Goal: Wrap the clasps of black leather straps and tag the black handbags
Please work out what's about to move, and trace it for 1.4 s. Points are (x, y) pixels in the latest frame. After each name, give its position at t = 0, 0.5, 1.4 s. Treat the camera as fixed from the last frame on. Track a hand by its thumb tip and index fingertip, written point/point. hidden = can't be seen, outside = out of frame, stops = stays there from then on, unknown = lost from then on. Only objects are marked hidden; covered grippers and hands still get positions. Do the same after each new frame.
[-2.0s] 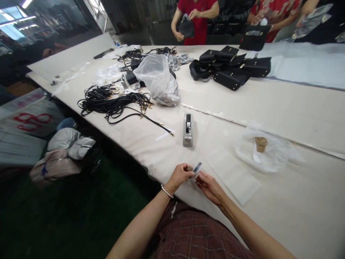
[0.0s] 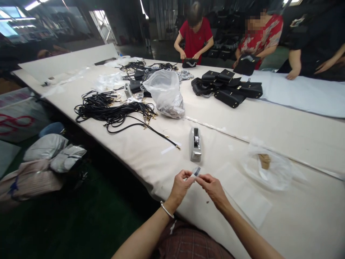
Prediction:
coiled strap in plastic wrap: (195, 174) (181, 159) (193, 161)
left hand: (194, 177)/(192, 175) (180, 159)/(180, 159) (191, 166)/(192, 163)
right hand: (199, 175)/(199, 176) (200, 150)/(200, 153) (193, 165)/(197, 172)

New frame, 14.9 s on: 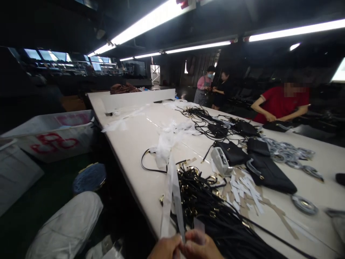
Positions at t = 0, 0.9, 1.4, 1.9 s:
long translucent plastic sleeve: (168, 198) (199, 225) outside outside
long translucent plastic sleeve: (178, 201) (248, 228) stops
left hand: (181, 257)/(187, 251) outside unknown
right hand: (190, 240)/(188, 237) outside (229, 249)/(226, 245) (266, 246)/(273, 256)

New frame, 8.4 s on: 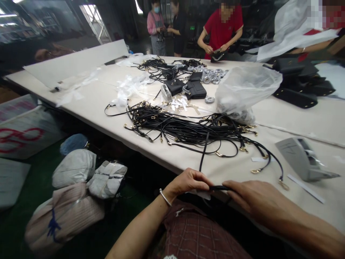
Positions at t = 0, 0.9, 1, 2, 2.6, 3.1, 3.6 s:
long translucent plastic sleeve: (203, 194) (192, 209) (194, 209) (204, 183) (206, 185) (206, 185) (202, 184)
black leather strap with gold clasps: (203, 158) (201, 167) (199, 170) (201, 163) (203, 164) stops
left hand: (211, 189)/(213, 186) (191, 184)/(200, 185) (197, 204)/(203, 206) (204, 185)/(206, 186) (207, 189)/(208, 188) (207, 189)/(208, 185) (204, 187)/(206, 180)
right hand: (228, 191)/(224, 191) (200, 212)/(202, 222) (200, 209)/(204, 219) (217, 190)/(217, 192) (214, 190)/(208, 188) (212, 185)/(217, 190) (206, 182)/(210, 190)

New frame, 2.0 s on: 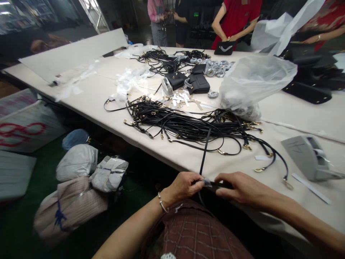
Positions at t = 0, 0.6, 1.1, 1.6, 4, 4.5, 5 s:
long translucent plastic sleeve: (205, 183) (208, 185) (208, 185) (204, 184) hidden (150, 140) (150, 140)
left hand: (205, 185)/(207, 186) (209, 190)/(210, 188) (208, 190)/(209, 185) (205, 187)/(208, 179) (188, 107)/(188, 109) unknown
right hand: (219, 191)/(219, 193) (216, 191)/(210, 188) (214, 185)/(219, 191) (208, 183)/(212, 191) unknown

